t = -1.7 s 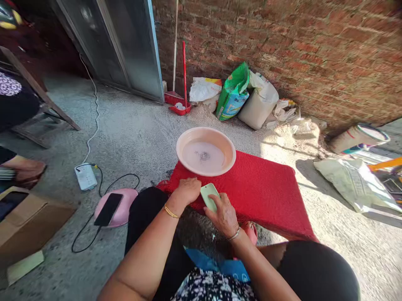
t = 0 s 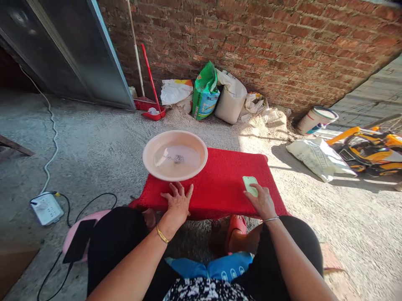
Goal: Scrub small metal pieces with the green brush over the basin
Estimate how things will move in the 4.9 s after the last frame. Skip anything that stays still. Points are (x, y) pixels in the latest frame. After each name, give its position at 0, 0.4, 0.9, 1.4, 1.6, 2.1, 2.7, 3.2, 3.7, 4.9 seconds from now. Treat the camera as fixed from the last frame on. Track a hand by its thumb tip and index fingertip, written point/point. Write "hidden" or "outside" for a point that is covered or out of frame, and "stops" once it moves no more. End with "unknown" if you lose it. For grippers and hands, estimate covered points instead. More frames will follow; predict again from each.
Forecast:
light green scrub brush: (251, 186) (231, 184) (233, 190) (272, 193) (253, 194) (240, 186) (239, 180) (219, 182) (254, 180) (224, 177)
right hand: (245, 191)/(249, 185) (228, 192)/(230, 184) (230, 199)/(231, 189) (265, 197)/(270, 191) (252, 203)/(252, 194) (238, 195)/(241, 186) (235, 185)/(239, 180) (220, 192)/(220, 183) (249, 185)/(254, 180) (224, 187)/(226, 179)

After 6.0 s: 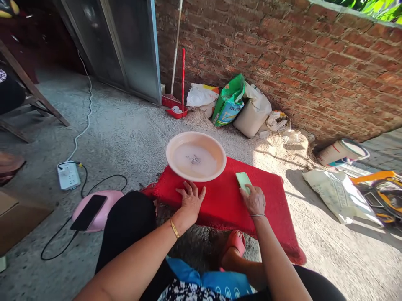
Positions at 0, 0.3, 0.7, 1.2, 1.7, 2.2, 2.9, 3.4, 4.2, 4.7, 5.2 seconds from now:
light green scrub brush: (244, 183) (243, 177) (272, 186) (272, 192) (284, 201) (260, 212) (281, 198) (233, 162) (257, 172) (273, 179) (300, 193)
left hand: (199, 201)/(204, 188) (199, 200)/(204, 188) (195, 208)/(204, 187) (191, 208)/(203, 186) (192, 208)/(203, 186) (192, 207)/(203, 186) (192, 209)/(203, 186) stops
right hand: (242, 189)/(245, 186) (239, 183)/(244, 180) (266, 189)/(272, 188) (269, 199)/(272, 195) (280, 204)/(285, 203) (262, 223)/(261, 214) (274, 202)/(279, 199) (232, 167)/(236, 164) unknown

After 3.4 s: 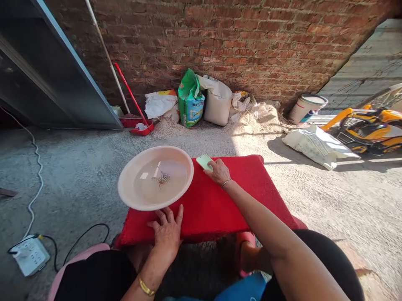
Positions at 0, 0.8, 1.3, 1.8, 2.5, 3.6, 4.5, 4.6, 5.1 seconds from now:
light green scrub brush: (205, 163) (232, 163) (250, 163) (279, 166) (226, 169) (249, 170) (278, 174) (262, 172) (203, 201)
left hand: (177, 235)/(181, 205) (177, 236)/(181, 205) (177, 236)/(181, 205) (178, 238)/(181, 205) (178, 237)/(181, 205) (181, 237)/(182, 205) (182, 234)/(183, 205) (184, 230)/(183, 205) (184, 226)/(183, 205)

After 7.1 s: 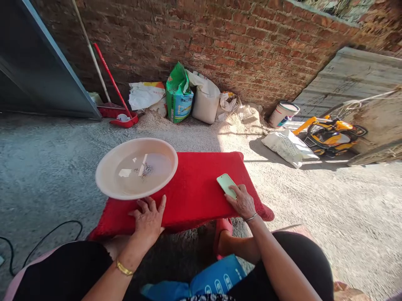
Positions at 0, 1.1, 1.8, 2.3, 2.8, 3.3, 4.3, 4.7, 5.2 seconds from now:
light green scrub brush: (227, 186) (242, 189) (241, 190) (241, 192) (242, 191) (242, 190) (237, 191) (179, 193) (164, 210)
left hand: (159, 224)/(164, 196) (158, 224)/(163, 195) (154, 224)/(162, 195) (151, 226)/(159, 194) (153, 227)/(160, 194) (155, 227)/(160, 195) (158, 233)/(162, 201) (150, 226)/(155, 209) (143, 226)/(146, 216)
right hand: (227, 194)/(230, 187) (239, 196)/(241, 186) (239, 198)/(238, 188) (238, 200)/(238, 189) (237, 201)/(237, 191) (238, 202)/(236, 196) (233, 196)/(237, 188) (179, 202)/(181, 190) (164, 221)/(166, 207)

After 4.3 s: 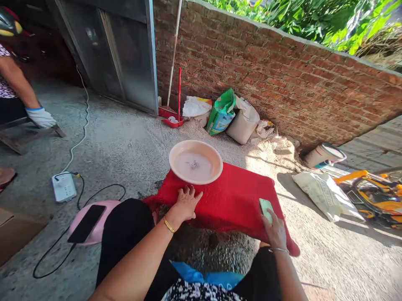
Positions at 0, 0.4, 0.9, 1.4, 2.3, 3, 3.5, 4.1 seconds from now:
light green scrub brush: (267, 211) (216, 192) (204, 199) (197, 204) (218, 215) (230, 218) (302, 243) (301, 241)
left hand: (194, 217)/(202, 192) (192, 207)/(196, 196) (188, 205)/(189, 198) (181, 194)/(185, 196) (186, 196)/(188, 191) (186, 194)/(187, 188) (186, 195)/(187, 189) (188, 196)/(188, 192)
right hand: (262, 214)/(267, 208) (215, 199)/(217, 190) (203, 208)/(205, 198) (195, 212)/(199, 202) (214, 229)/(218, 217) (227, 230)/(232, 218) (294, 245)/(299, 242) (294, 241)/(301, 243)

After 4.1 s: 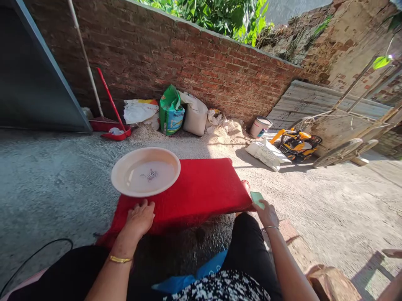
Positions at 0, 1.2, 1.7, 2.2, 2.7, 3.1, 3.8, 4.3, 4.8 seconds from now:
light green scrub brush: (258, 201) (224, 198) (224, 188) (220, 200) (207, 199) (207, 206) (223, 210) (167, 239) (202, 228)
left hand: (152, 213)/(153, 207) (155, 215)/(152, 209) (156, 216)/(153, 209) (146, 212)/(148, 206) (143, 212)/(148, 207) (129, 214)/(137, 211) (131, 212)/(138, 211) (131, 213)/(138, 211) (137, 213)/(141, 211)
right hand: (253, 203)/(259, 201) (221, 205)/(225, 200) (222, 194)/(225, 189) (218, 205)/(221, 201) (206, 208)/(209, 201) (207, 213)/(210, 206) (222, 220)/(225, 211) (176, 248)/(170, 237) (211, 230)/(203, 226)

